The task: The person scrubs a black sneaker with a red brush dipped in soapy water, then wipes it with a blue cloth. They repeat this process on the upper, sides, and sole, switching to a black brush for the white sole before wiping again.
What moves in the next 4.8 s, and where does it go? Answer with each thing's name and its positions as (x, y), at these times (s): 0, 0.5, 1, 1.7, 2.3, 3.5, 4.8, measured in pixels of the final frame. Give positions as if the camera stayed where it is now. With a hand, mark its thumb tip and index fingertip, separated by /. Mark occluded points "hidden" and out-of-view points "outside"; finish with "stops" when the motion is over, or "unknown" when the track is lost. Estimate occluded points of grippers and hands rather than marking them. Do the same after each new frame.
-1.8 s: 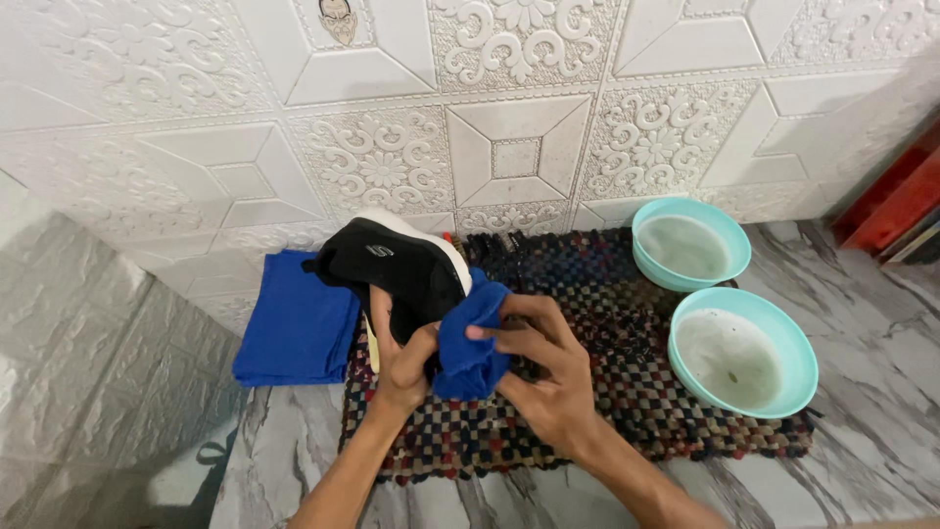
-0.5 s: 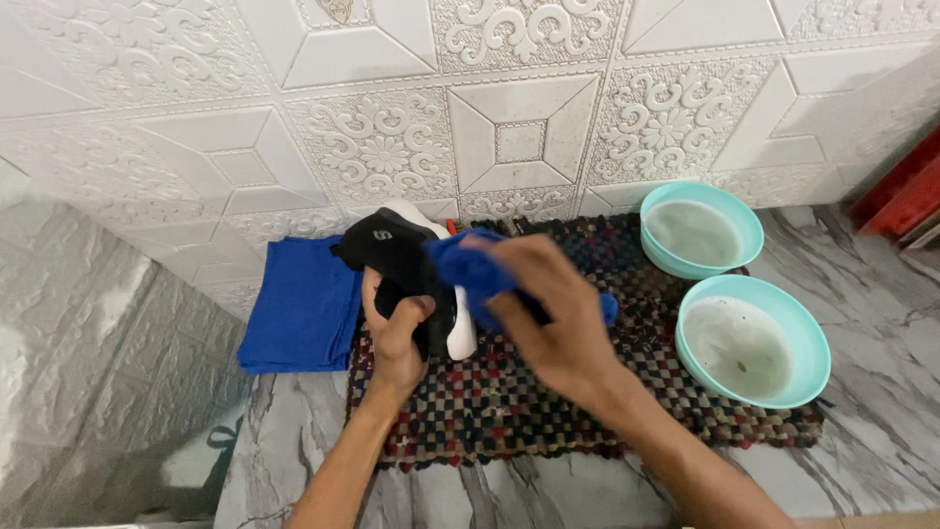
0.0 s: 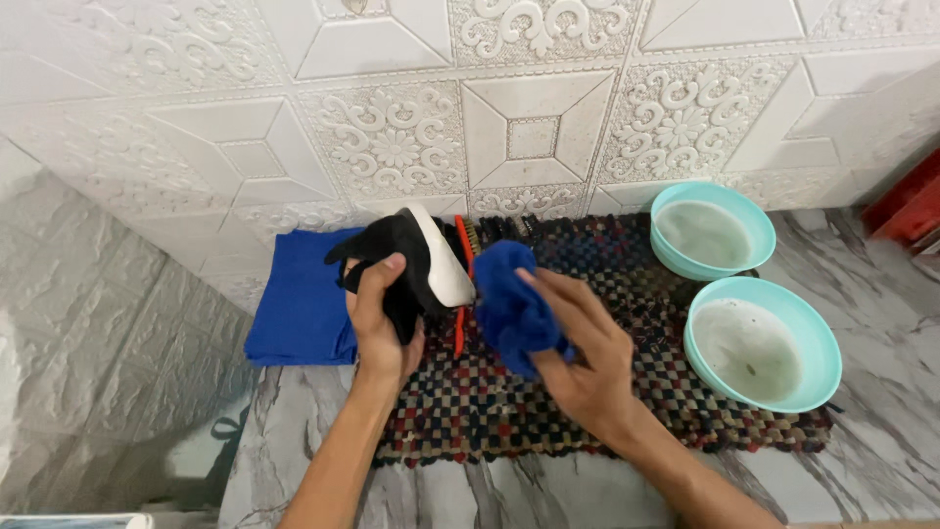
black sneaker with white sole: (408, 267) (465, 258) (435, 281) (462, 266) (446, 250) (420, 240) (456, 303)
crumpled blue cloth: (514, 309) (551, 272) (484, 294) (529, 284) (487, 285) (471, 336) (548, 230)
left hand: (397, 267)/(389, 260) (475, 304)/(471, 283) (428, 296)/(431, 289) (434, 303)/(451, 251) (449, 306)/(459, 288) (379, 285)/(385, 279) (412, 309)/(427, 305)
right hand: (530, 333)/(528, 287) (579, 242)/(560, 232) (502, 332)/(470, 307) (529, 317)/(513, 335) (515, 321)/(485, 298) (503, 373)/(461, 369) (535, 287)/(511, 232)

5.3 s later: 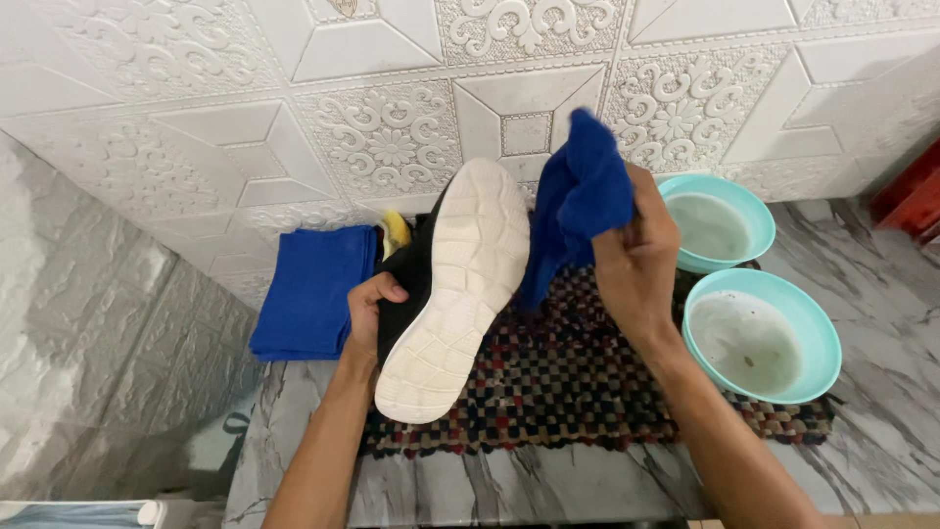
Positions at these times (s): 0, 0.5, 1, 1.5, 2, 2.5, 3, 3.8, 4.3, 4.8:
black sneaker with white sole: (452, 291) (429, 291) (459, 303) (466, 309) (441, 270) (421, 257) (417, 244) (376, 220) (411, 227) (422, 237)
crumpled blue cloth: (576, 203) (514, 279) (585, 263) (581, 208) (493, 352) (543, 430) stops
black scrubbing brush: (526, 262) (526, 262) (526, 262) (526, 262) (526, 262) (526, 262) (526, 262) (531, 261) (632, 191) (763, 231)
left hand: (383, 291)/(402, 286) (372, 284)/(389, 280) (399, 313)/(429, 306) (432, 315)/(446, 285) (398, 261)/(422, 247) (373, 253)/(399, 232) (370, 248)/(397, 225) (364, 250)/(383, 229) (386, 244)/(400, 236) (396, 260)/(412, 244)
right hand: (596, 207)/(591, 177) (533, 325)/(517, 301) (595, 259)/(561, 187) (608, 206)/(597, 201) (491, 426)/(471, 395) (625, 396)/(560, 323) (440, 408)/(478, 298) (535, 274)/(553, 274) (654, 211)/(659, 206) (784, 246)/(784, 235)

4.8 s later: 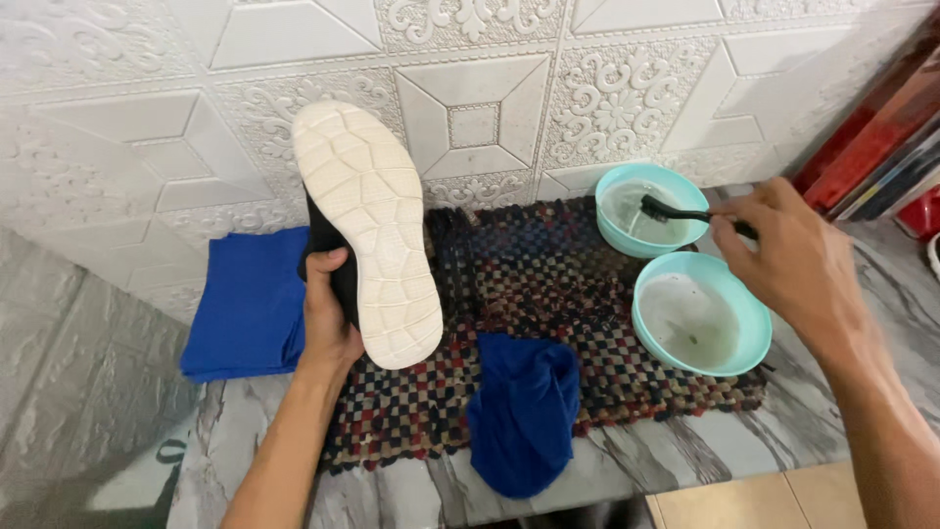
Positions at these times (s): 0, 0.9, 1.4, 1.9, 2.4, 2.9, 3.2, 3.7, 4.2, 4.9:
black sneaker with white sole: (370, 235) (403, 241) (409, 246) (407, 251) (402, 249) (404, 245) (404, 239) (415, 263) (405, 255) (436, 306)
black scrubbing brush: (702, 216) (559, 320) (475, 346) (446, 358) (469, 329) (511, 310) (521, 309) hidden hidden (492, 242)
left hand: (343, 261)/(360, 244) (385, 276)/(375, 237) (386, 276)/(382, 240) (375, 279)/(375, 248) (377, 286)/(373, 271) (381, 270)/(375, 247) (399, 272)/(390, 238) (400, 332)/(388, 248) (397, 305)/(377, 228) (431, 332)/(396, 345)
right hand: (720, 230)/(719, 219) (563, 338)/(561, 318) (479, 362)/(489, 365) (444, 367)/(453, 368) (469, 334)/(480, 344) (507, 314)/(519, 319) (452, 356)/(490, 294) (473, 341)/(513, 276) (459, 342)/(504, 277) (467, 249)/(503, 256)

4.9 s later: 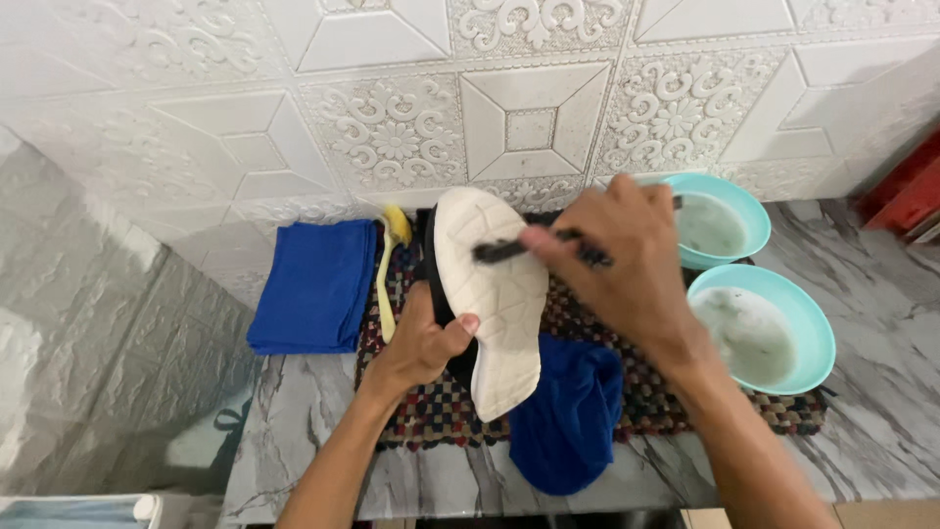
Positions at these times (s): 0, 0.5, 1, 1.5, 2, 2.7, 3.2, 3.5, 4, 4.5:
black sneaker with white sole: (488, 301) (440, 286) (434, 281) (445, 299) (459, 332) (465, 352) (467, 350) (480, 335) (485, 311) (475, 299)
black scrubbing brush: (551, 241) (683, 183) (746, 225) (780, 327) (687, 291) (562, 220) (558, 230) (560, 214) (530, 260) (577, 229)
left hand: (482, 326)/(447, 336) (415, 285)/(440, 264) (395, 251)/(425, 233) (411, 253)/(434, 242) (442, 267)/(459, 282) (472, 301)/(420, 321) (471, 298)/(431, 321) (455, 277)/(484, 292) (470, 273)/(465, 311) (450, 300)/(442, 313)
right hand: (525, 247)/(559, 256) (672, 199)/(701, 194) (751, 240)/(745, 225) (798, 348)/(794, 326) (711, 312)/(699, 294) (536, 258)/(553, 249) (532, 263)/(539, 253) (536, 230)/(551, 228) (524, 266)/(549, 263) (549, 230)/(575, 239)

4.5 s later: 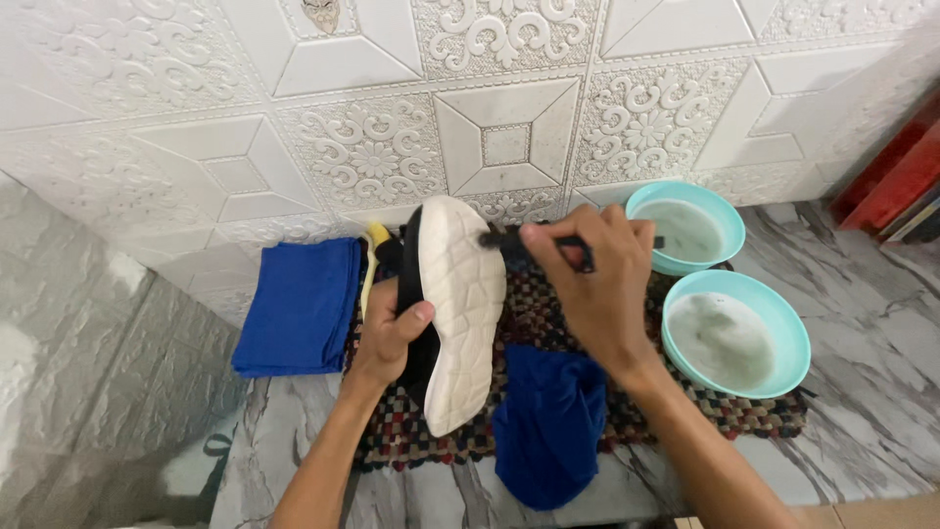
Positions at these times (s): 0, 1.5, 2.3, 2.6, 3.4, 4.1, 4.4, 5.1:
black sneaker with white sole: (455, 312) (442, 320) (438, 296) (418, 289) (429, 308) (449, 325) (439, 313) (404, 296)
black scrubbing brush: (546, 241) (485, 279) (501, 279) (527, 260) (505, 274) (510, 280) (519, 285) (713, 220)
left hand: (430, 313)/(423, 327) (411, 286)/(406, 308) (416, 288)/(416, 312) (393, 278)/(392, 306) (381, 287)/(392, 312) (420, 292)/(420, 309) (397, 280)/(416, 286) (349, 280)/(368, 262)
right hand: (519, 243)/(545, 251) (463, 297)/(487, 287) (480, 283)/(503, 284) (504, 259)/(528, 266) (492, 273)/(522, 291) (496, 280)/(535, 300) (500, 291)/(522, 287) (721, 238)/(714, 222)

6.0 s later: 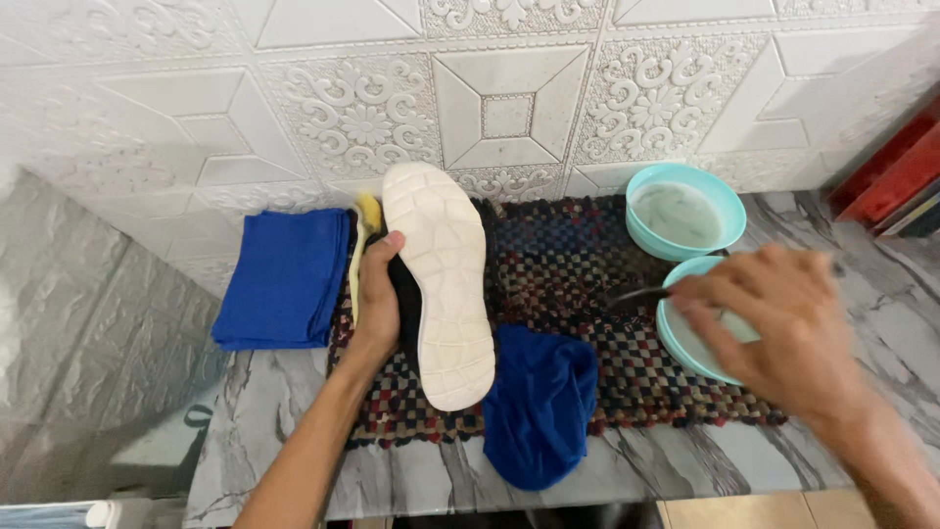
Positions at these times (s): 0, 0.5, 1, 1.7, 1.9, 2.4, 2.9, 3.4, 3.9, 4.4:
black sneaker with white sole: (438, 284) (446, 289) (445, 287) (444, 293) (449, 295) (437, 294) (445, 305) (448, 308) (455, 317) (451, 330)
black scrubbing brush: (665, 291) (466, 334) (452, 361) (472, 317) (482, 292) (478, 378) (504, 322) (476, 396) (535, 262) (526, 318)
left hand: (395, 246)/(416, 250) (419, 247)/(438, 264) (420, 245)/(436, 263) (408, 252)/(426, 267) (421, 261)/(407, 297) (388, 255)/(404, 253) (395, 261)/(418, 266) (401, 264)/(422, 274) (428, 276)/(436, 292) (431, 301)/(432, 303)
right hand: (680, 315)/(679, 301) (457, 339)/(490, 338) (439, 377)/(472, 365) (460, 326)/(483, 332) (478, 296)/(509, 300) (470, 397)/(492, 375) (505, 328)/(522, 321) (469, 409)/(491, 396) (536, 283)/(562, 271) (528, 325)/(547, 311)

